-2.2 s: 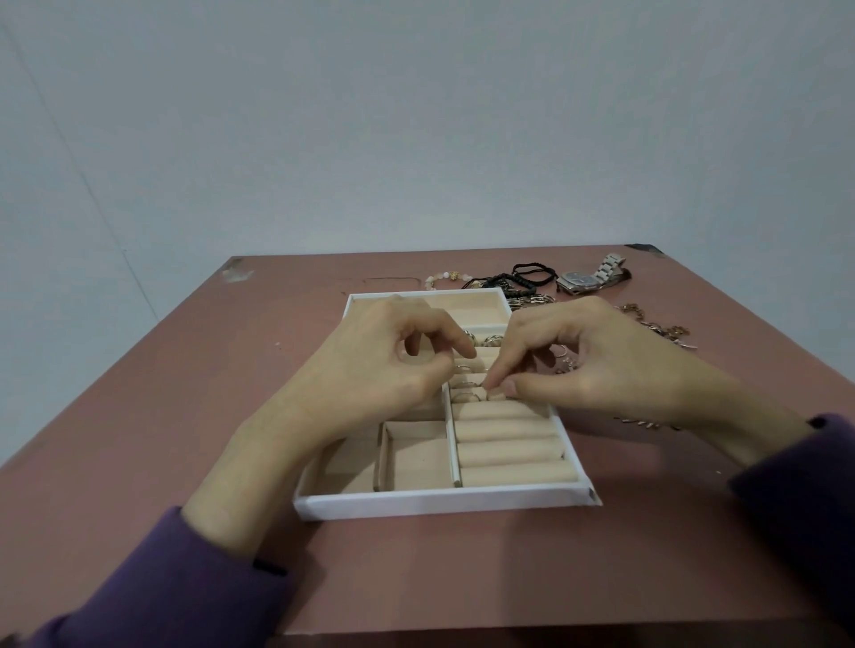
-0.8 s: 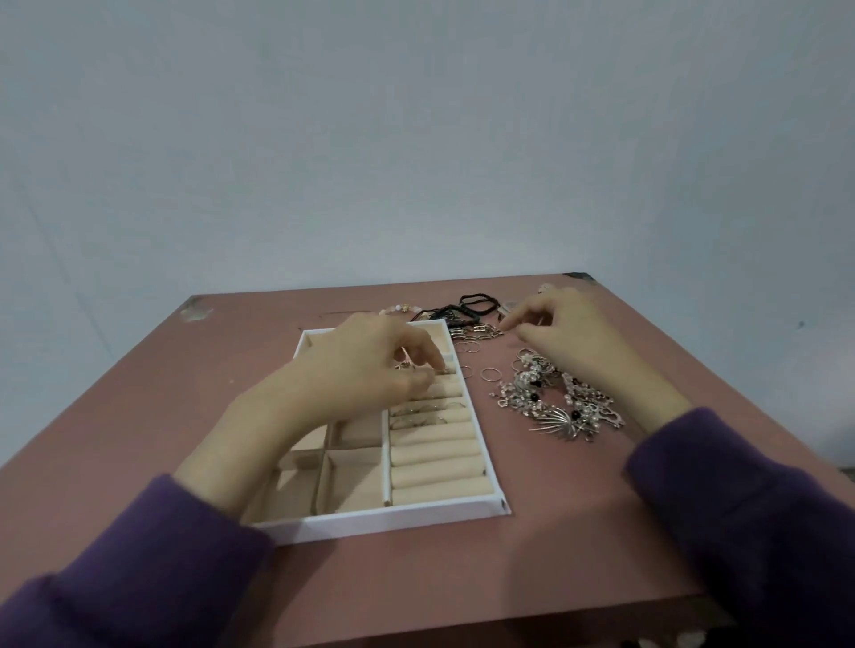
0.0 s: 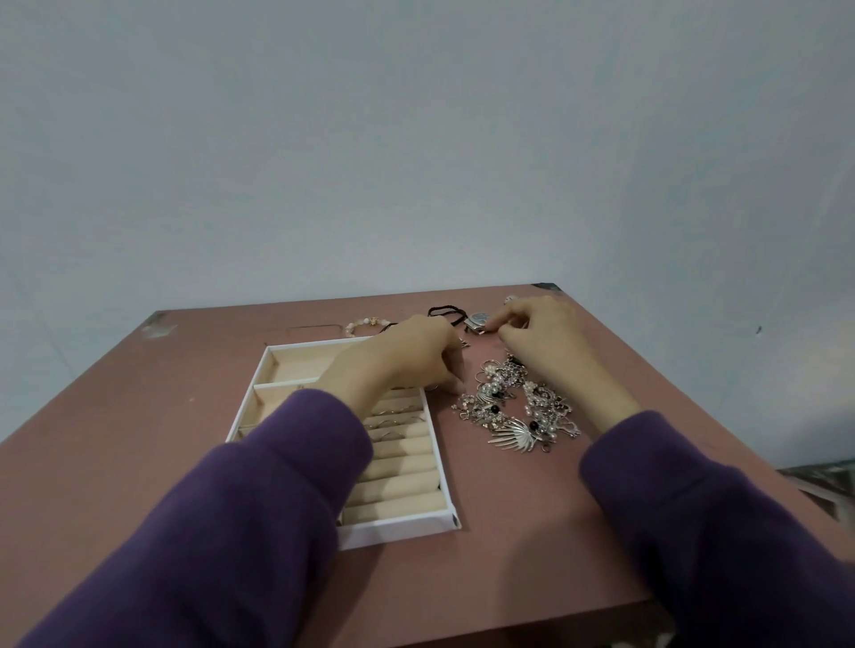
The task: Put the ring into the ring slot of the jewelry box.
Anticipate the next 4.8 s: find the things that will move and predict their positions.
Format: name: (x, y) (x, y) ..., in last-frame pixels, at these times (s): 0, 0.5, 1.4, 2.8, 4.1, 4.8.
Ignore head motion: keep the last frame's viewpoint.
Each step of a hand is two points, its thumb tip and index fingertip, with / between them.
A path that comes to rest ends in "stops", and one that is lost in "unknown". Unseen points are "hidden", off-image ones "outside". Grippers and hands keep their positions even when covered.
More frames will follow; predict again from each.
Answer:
thin metal ring: hidden hidden hidden (464, 366) (414, 434) (415, 433)
thin metal ring: hidden hidden (451, 371) (438, 362) (368, 392) (370, 438)
left hand: (464, 387)/(464, 380) (455, 386)/(470, 369) (458, 375)/(464, 355) (440, 365)/(445, 351) (366, 390)/(365, 384) (374, 435)/(373, 426)
right hand: (508, 327)/(479, 330) (468, 355)/(494, 356) (466, 369)/(498, 365) (462, 365)/(467, 366) (407, 439)/(420, 433) (393, 402)/(391, 401)

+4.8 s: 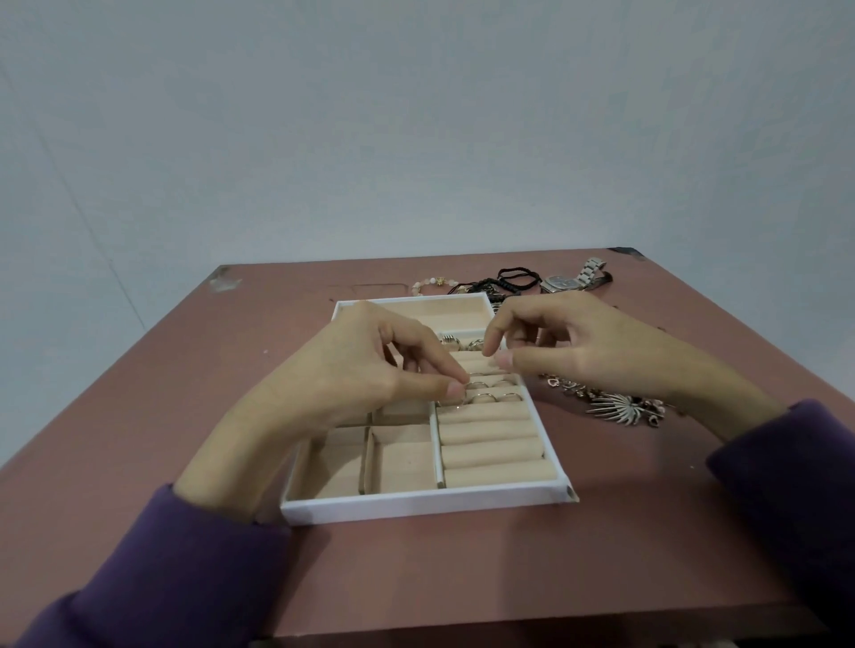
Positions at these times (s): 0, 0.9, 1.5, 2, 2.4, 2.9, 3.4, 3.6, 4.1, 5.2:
thin metal ring: (462, 398) (461, 418) (453, 417) stops
thin metal ring: hidden hidden hidden hidden (546, 339) (542, 336) (556, 301) (567, 290) (564, 282) (514, 412)
thin metal ring: hidden hidden hidden hidden (515, 347) (515, 347) (516, 342) (518, 346) (540, 324) (494, 390)
left hand: (473, 395)/(473, 385) (470, 423)/(482, 412) (470, 400)/(472, 404) (451, 325)/(465, 333) (506, 292)/(520, 297) (517, 323)/(528, 321) (518, 335)/(527, 328) (516, 350)/(528, 342) (534, 324)/(540, 318) (505, 387)/(504, 375)
right hand: (488, 362)/(485, 360) (481, 389)/(483, 387) (478, 395)/(480, 395) (487, 349)/(481, 352) (546, 297)/(540, 300) (523, 345)/(523, 336) (541, 305)/(555, 306) (546, 290)/(564, 291) (552, 277)/(564, 275) (495, 422)/(515, 408)

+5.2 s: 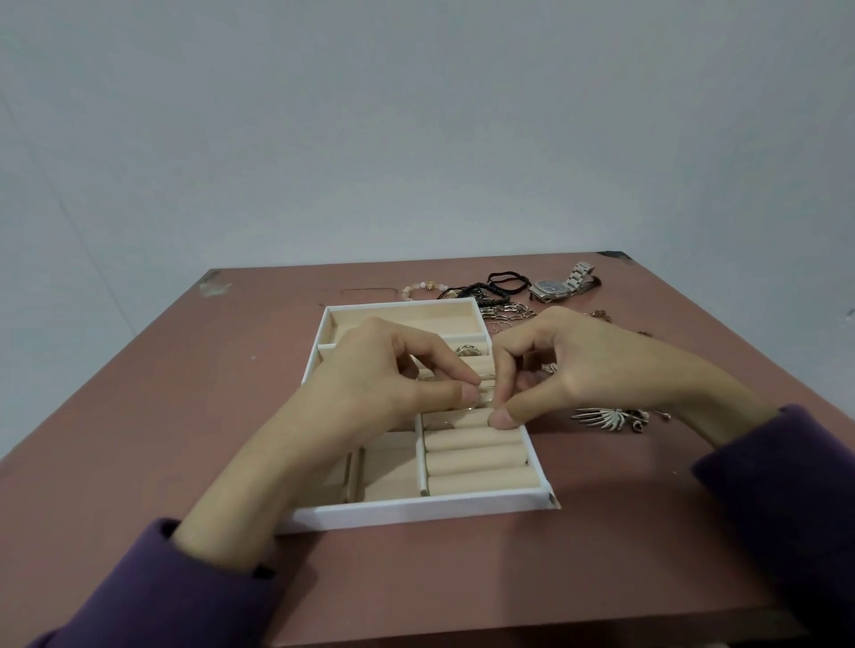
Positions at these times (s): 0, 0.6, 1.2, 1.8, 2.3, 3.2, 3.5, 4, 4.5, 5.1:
thin metal ring: (478, 397) (471, 400) (478, 419) (476, 423) stops
thin metal ring: hidden hidden hidden hidden hidden (494, 329) (496, 331) (498, 333) (517, 320) (452, 418)
thin gold ring: hidden hidden hidden hidden hidden hidden (534, 343) (533, 342) (535, 338) (501, 327)
left hand: (489, 394)/(488, 383) (477, 392)/(479, 385) (488, 418)/(494, 418) (480, 417)/(496, 418) (490, 319)/(505, 322) (488, 300)/(506, 302) (497, 320)/(503, 314) (500, 321)/(499, 312) (518, 323)/(515, 308) (466, 414)/(449, 407)
right hand: (479, 429)/(499, 415) (484, 423)/(492, 419) (501, 301)/(498, 305) (507, 294)/(501, 297) (541, 276)/(535, 277) (522, 332)/(518, 330) (530, 340)/(535, 336) (533, 342)/(533, 341) (529, 340)/(538, 327) (489, 330)/(517, 323)

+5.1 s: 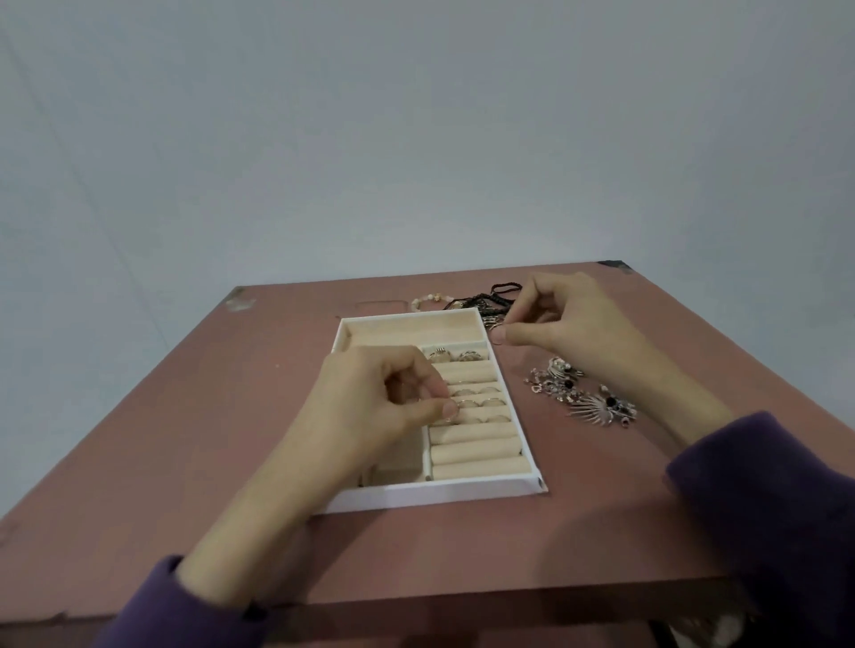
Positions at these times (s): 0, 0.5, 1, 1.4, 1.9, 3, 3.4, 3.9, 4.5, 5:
thin metal ring: (453, 413) (448, 437) stops
thin gold ring: (498, 334) (498, 345) (492, 361) (479, 414) (469, 432) stops
left hand: (465, 410)/(450, 404) (463, 432)/(456, 428) (453, 427)/(456, 430) (414, 342)/(424, 339) (402, 338)/(417, 336) (401, 341)/(416, 338) (418, 335)/(434, 334) (547, 317)/(563, 319) (554, 329)/(572, 334) (559, 337)/(584, 341)
right hand: (486, 336)/(511, 329) (484, 348)/(514, 339) (478, 362)/(509, 354) (466, 424)/(497, 406) (462, 440)/(484, 427) (468, 434)/(470, 419) (470, 415)/(472, 406) (612, 308)/(588, 312) (596, 308)/(571, 313) (593, 309)/(574, 313)

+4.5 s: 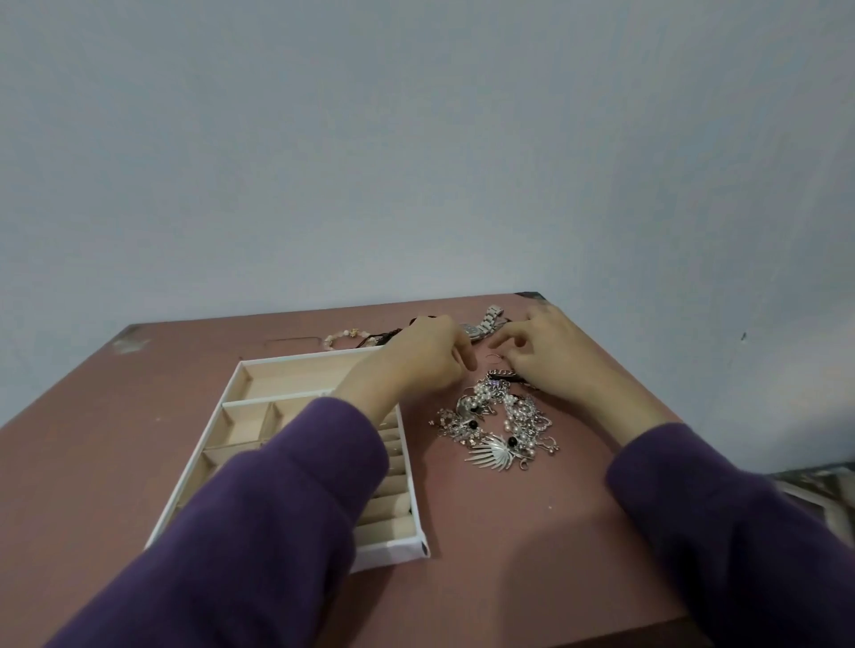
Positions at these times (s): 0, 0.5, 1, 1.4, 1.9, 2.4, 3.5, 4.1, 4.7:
thin metal ring: hidden hidden (485, 363) (489, 365) (500, 338) (501, 339) (490, 341) (350, 478) (348, 505)
thin silver ring: hidden hidden hidden hidden hidden (493, 404) (435, 376) (298, 468) (286, 471)
left hand: (462, 367)/(481, 371) (465, 376)/(490, 379) (483, 391)/(483, 382) (476, 396)/(491, 401) (492, 399)/(508, 391) (497, 403)/(490, 398) (441, 373)/(442, 355) (339, 446)/(338, 441) (338, 439)/(334, 440)
right hand: (504, 343)/(482, 348) (502, 344)/(485, 348) (482, 361)/(476, 356) (488, 369)/(486, 363) (500, 332)/(503, 332) (499, 334)/(501, 335) (491, 335)/(494, 335) (377, 466)/(394, 459) (381, 491)/(401, 480)

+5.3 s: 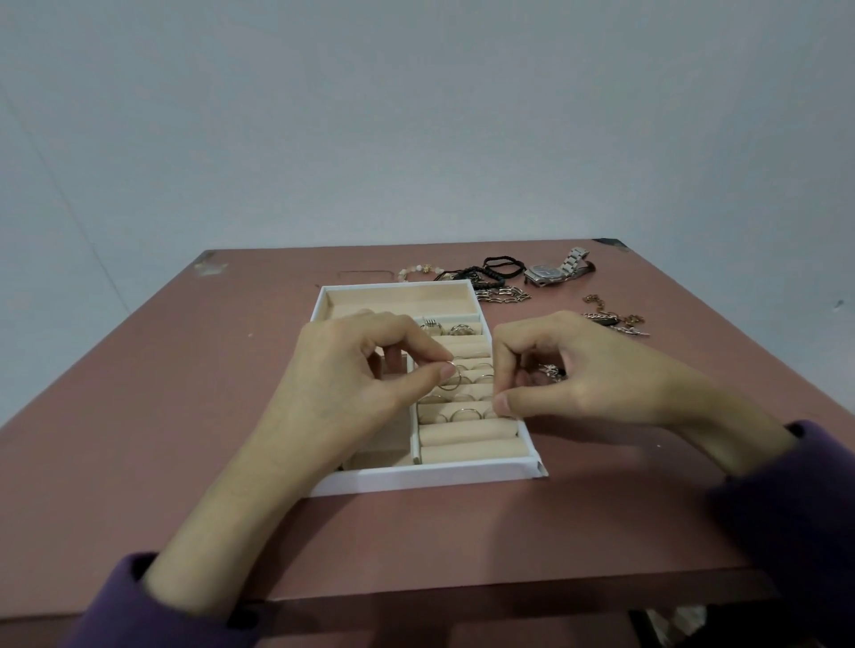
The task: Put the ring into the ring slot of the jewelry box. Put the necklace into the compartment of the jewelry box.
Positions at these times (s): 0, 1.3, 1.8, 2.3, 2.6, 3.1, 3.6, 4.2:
white jewelry box: (402, 378) (402, 378) (402, 378) (403, 379) (412, 379) (427, 377) stops
thin silver ring: (449, 379) (481, 441) (479, 442) (470, 443) stops
left hand: (457, 371)/(457, 366) (486, 427)/(495, 420) (481, 429)/(496, 420) (320, 305)/(338, 313) (312, 319)/(340, 310) (359, 362)/(373, 347) (343, 373)/(366, 369) (365, 372)/(359, 376)
right hand: (485, 411)/(506, 409) (493, 361)/(511, 364) (494, 354)/(510, 361) (486, 336)/(466, 328) (499, 339)/(470, 322) (510, 324)/(487, 307) (503, 320)/(484, 305) (517, 326)/(483, 304)

